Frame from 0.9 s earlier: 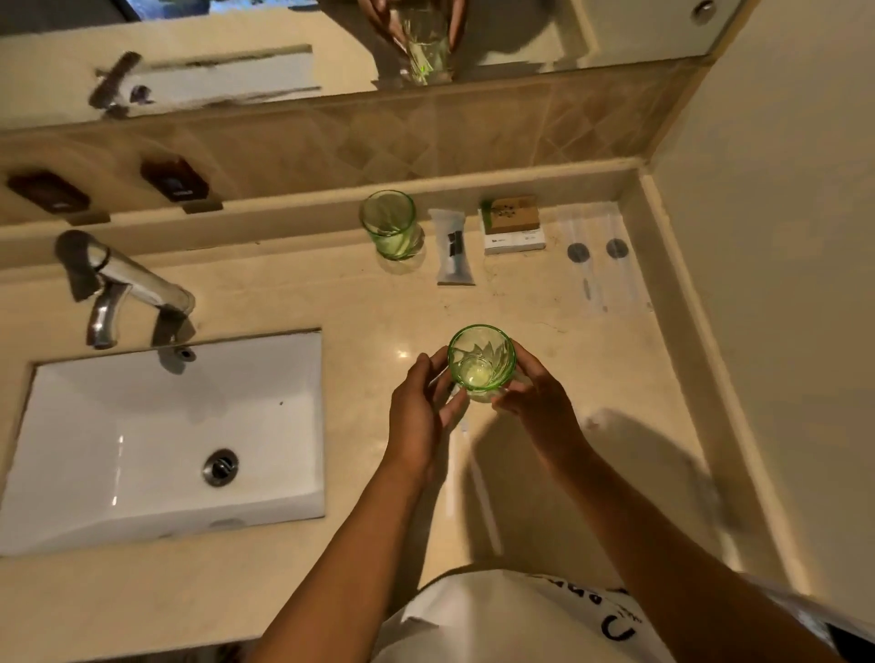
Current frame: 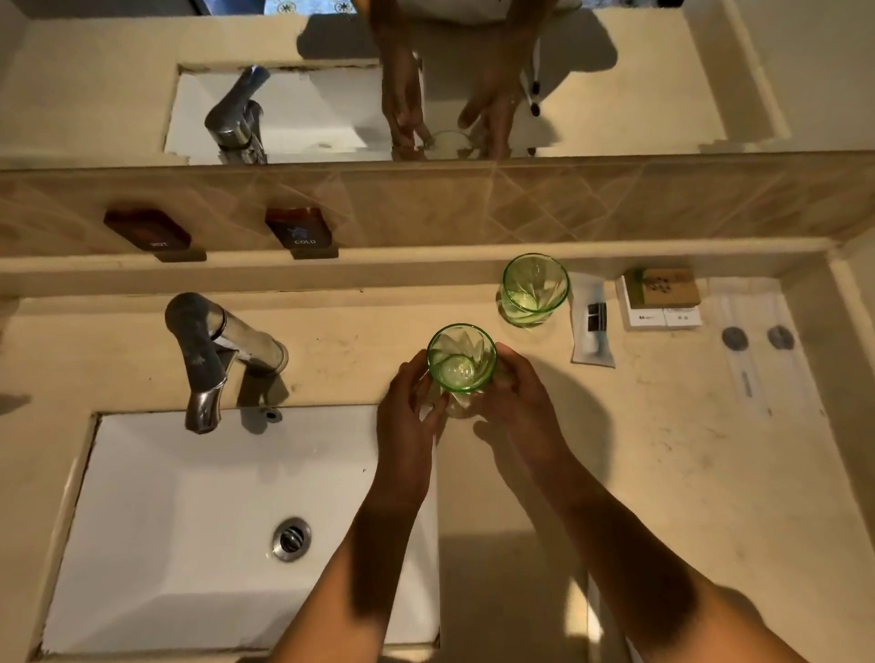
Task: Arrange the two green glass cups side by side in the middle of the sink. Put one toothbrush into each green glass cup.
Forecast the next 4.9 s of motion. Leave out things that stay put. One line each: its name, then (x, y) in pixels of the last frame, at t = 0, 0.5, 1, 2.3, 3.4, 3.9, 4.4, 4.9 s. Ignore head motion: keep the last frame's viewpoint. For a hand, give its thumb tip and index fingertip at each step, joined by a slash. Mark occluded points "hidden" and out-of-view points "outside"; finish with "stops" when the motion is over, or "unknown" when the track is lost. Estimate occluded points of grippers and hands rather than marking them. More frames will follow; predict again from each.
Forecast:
green glass cup: (461, 364) (438, 303) (438, 295) stops
white toothbrush with black bristles: hidden hidden hidden (641, 644) (591, 265) (570, 261) stops
left hand: (429, 379)/(429, 351) (402, 302)/(410, 300) (392, 306)/(409, 297) (484, 485)/(471, 449) (496, 440)/(475, 398) stops
right hand: (472, 387)/(482, 353) (450, 334)/(462, 299) (449, 327)/(462, 290) (617, 602)/(637, 615) (580, 261)/(578, 278) (559, 252)/(558, 263) (606, 387)/(616, 420) (575, 545)/(585, 554)

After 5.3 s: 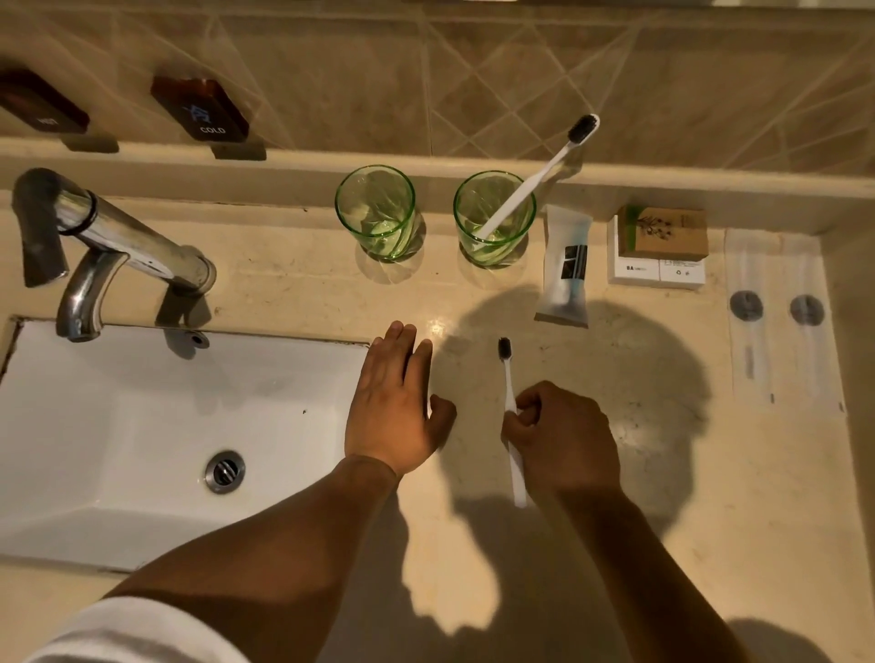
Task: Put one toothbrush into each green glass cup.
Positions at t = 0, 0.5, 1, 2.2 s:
white toothbrush with black bristles: (513, 422) (460, 270) (408, 154) (415, 182)
right hand: (510, 412)/(516, 408) (459, 258)/(462, 263) (401, 148)/(404, 164) (406, 178)/(413, 197)

